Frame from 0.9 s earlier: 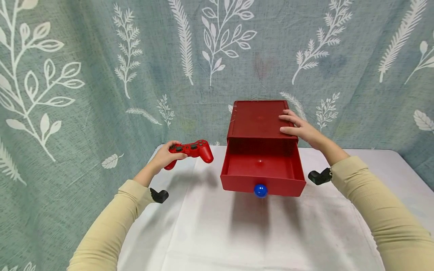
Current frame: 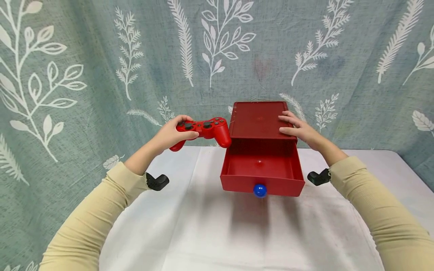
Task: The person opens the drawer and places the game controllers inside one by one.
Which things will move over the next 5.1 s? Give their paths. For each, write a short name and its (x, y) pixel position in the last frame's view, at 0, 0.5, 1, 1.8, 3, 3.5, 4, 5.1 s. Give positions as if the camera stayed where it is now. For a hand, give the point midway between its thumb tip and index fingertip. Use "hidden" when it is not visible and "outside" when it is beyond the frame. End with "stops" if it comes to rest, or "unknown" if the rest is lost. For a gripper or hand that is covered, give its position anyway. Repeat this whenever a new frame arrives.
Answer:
red game controller: (201, 129) (218, 126) (240, 130) (264, 135) (264, 156) (264, 160) stops
left hand: (188, 129) (204, 126) (225, 128) (250, 132) (250, 150) (249, 157) (249, 164) (248, 154)

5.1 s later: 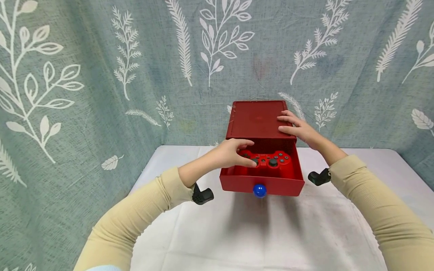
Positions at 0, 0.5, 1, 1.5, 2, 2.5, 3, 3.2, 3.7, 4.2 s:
red game controller: (263, 161) (263, 161) (263, 161) (263, 161) (263, 161) (263, 157) (264, 153) (264, 153) (263, 146) hidden
red drawer with blue knob: (260, 179) (260, 179) (260, 179) (260, 179) (261, 179) (261, 174) (262, 168) (262, 168) (262, 155) hidden
left hand: (247, 153) (237, 156) (246, 188) (255, 198) (255, 192) (254, 186) (255, 180) (255, 179) (254, 165) unknown

